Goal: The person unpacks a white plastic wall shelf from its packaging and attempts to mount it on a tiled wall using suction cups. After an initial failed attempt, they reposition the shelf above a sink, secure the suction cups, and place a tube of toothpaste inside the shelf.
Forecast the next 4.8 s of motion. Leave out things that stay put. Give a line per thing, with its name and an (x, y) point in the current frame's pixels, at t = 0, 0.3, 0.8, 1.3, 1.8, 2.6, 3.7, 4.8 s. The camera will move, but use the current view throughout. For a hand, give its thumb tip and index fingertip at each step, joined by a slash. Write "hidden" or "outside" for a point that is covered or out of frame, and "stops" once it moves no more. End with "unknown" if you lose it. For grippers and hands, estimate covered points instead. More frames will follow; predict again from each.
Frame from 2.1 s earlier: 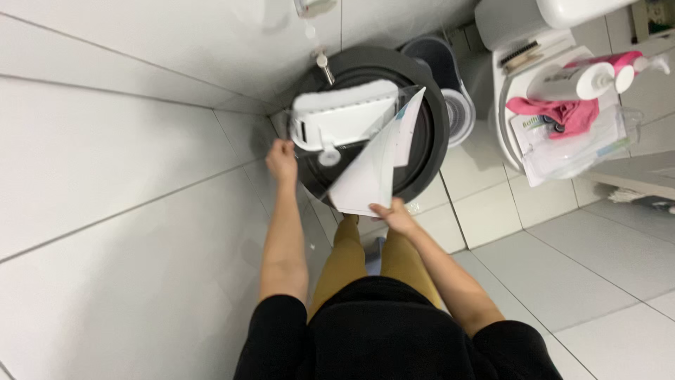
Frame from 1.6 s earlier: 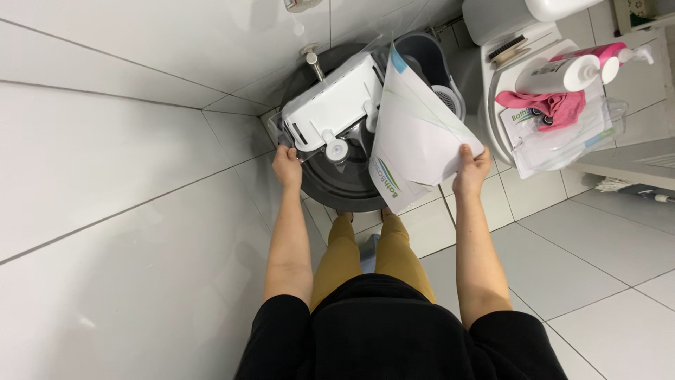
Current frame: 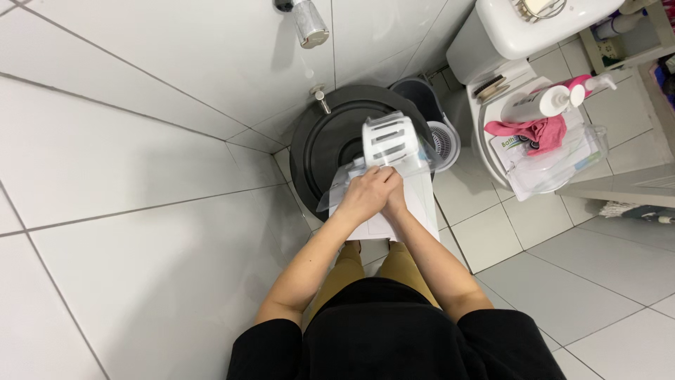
white plastic shelf with suction cups: (388, 141) (398, 138) (379, 149) (374, 148) (366, 149) (368, 167) (339, 154) (366, 158)
clear blister packaging with printed card: (386, 185) (381, 178) (372, 181) (372, 180) (366, 184) (355, 194) (325, 172) (350, 152)
left hand: (387, 188)/(392, 181) (349, 186)/(340, 168) (344, 177)/(346, 179) (338, 174)/(343, 182) (341, 176)/(340, 181) (351, 189)/(352, 184) (340, 177)/(335, 182) (318, 176)/(318, 171)
right hand: (369, 179)/(375, 175) (392, 161)/(386, 163) (384, 169)/(377, 175) (378, 177)/(385, 159) (373, 182)/(391, 159) (355, 189)/(353, 181) (347, 181)/(354, 179) (377, 173)/(377, 173)

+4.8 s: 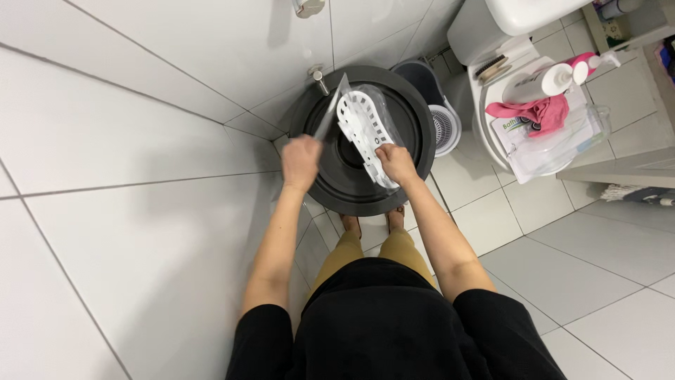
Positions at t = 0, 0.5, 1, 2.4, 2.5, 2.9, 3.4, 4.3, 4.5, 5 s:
white plastic shelf with suction cups: (366, 135) (363, 130) (366, 132) (278, 191) (276, 192) (293, 168) (308, 164) (201, 15) outside outside
clear blister packaging with printed card: (350, 129) (348, 135) (355, 135) (366, 121) (369, 126) (358, 123) (248, 112) stops
left hand: (317, 153)/(317, 148) (343, 149)/(336, 153) (356, 149)/(350, 152) (268, 211)/(262, 191) (266, 211)/(258, 191) (276, 185)/(280, 170) (284, 160)/(292, 152) (96, 92)/(112, 56) (34, 67)/(76, 38) outside
right hand: (377, 151)/(377, 151) (368, 150)/(368, 149) (369, 161)/(367, 160) (418, 116)/(427, 119) (411, 113)/(424, 110) (351, 143)/(354, 142) (352, 113)/(353, 75) outside outside outside

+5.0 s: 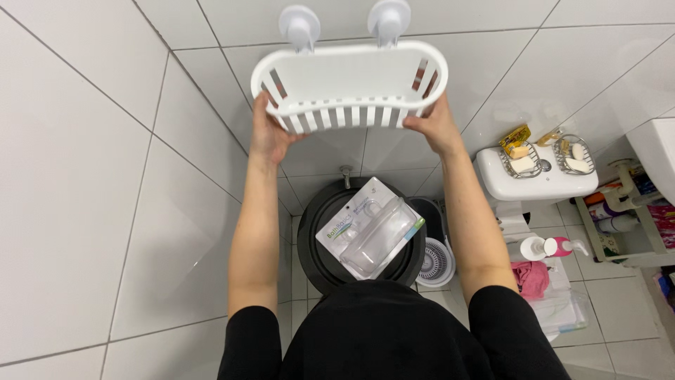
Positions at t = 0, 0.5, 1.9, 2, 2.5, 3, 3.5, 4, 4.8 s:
white plastic shelf with suction cups: (349, 87) (354, 40) (368, 45) (369, 43) (370, 41) (370, 40) (370, 38) (369, 38) (374, 23)
left hand: (264, 98)/(284, 88) (315, 92)/(277, 42) (328, 95)/(288, 40) (328, 97)/(290, 42) (327, 93)/(292, 39) (327, 93)/(293, 39) (328, 92)/(292, 38) (327, 91)/(290, 36) (329, 79)/(287, 20)
right hand: (404, 121)/(424, 69) (397, 84)/(425, 30) (410, 84)/(435, 34) (411, 83)/(437, 33) (412, 80)/(439, 29) (413, 80)/(439, 29) (413, 79)/(437, 27) (414, 78)/(437, 26) (419, 68)/(448, 14)

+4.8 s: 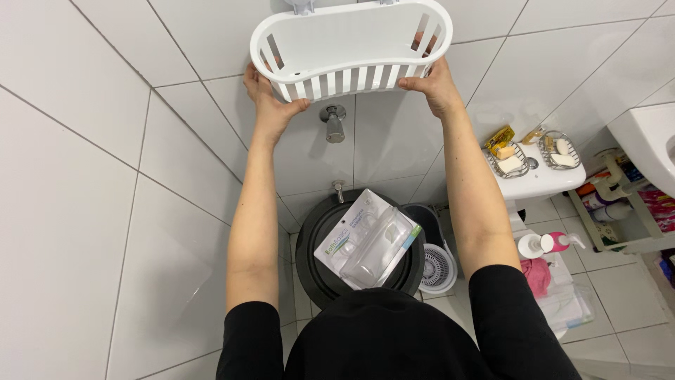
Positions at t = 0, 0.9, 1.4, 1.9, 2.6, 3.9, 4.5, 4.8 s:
white plastic shelf with suction cups: (351, 51) (354, 44) stops
left hand: (315, 105)/(272, 56) (317, 96)/(277, 45) stops

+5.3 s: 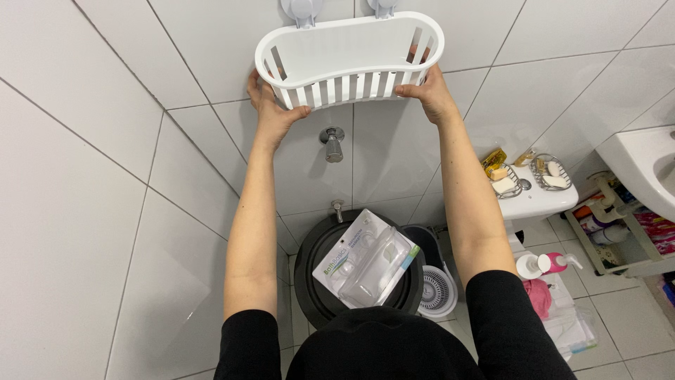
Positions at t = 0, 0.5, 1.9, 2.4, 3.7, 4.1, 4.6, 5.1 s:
left hand: (314, 112)/(277, 67) (314, 113)/(273, 66) (315, 116)/(272, 68) (314, 116)/(272, 69) (309, 113)/(268, 70) (309, 106)/(263, 71) (310, 101)/(265, 67) (309, 103)/(269, 68)
right hand: (395, 93)/(413, 47) (395, 94)/(413, 47) (392, 95)/(412, 49) (393, 95)/(410, 51) (391, 90)/(404, 49) (391, 80)/(404, 48) stops

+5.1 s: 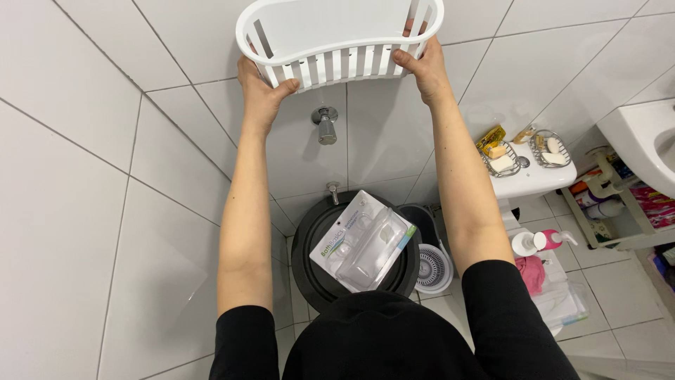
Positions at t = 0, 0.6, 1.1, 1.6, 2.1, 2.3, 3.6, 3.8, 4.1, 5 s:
white plastic shelf with suction cups: (340, 36) (317, 20) (314, 18) (313, 18) (314, 19) (316, 19) (316, 17) (318, 18) (319, 17) (313, 59)
left hand: (305, 84)/(262, 45) (287, 82)/(240, 29) (288, 77)/(235, 26) (286, 76)/(233, 26) (287, 74)/(237, 27) (288, 74)/(238, 25) (287, 73)/(237, 26) (287, 73)/(238, 24) (290, 73)/(241, 24) (277, 113)/(238, 61)
right hand: (393, 58)/(408, 24) (383, 49)/(409, 8) (383, 48)/(409, 7) (380, 49)/(405, 6) (381, 48)/(404, 7) (382, 48)/(405, 6) (383, 47)/(406, 6) (383, 48)/(407, 6) (384, 47)/(409, 6) (371, 97)/(394, 41)

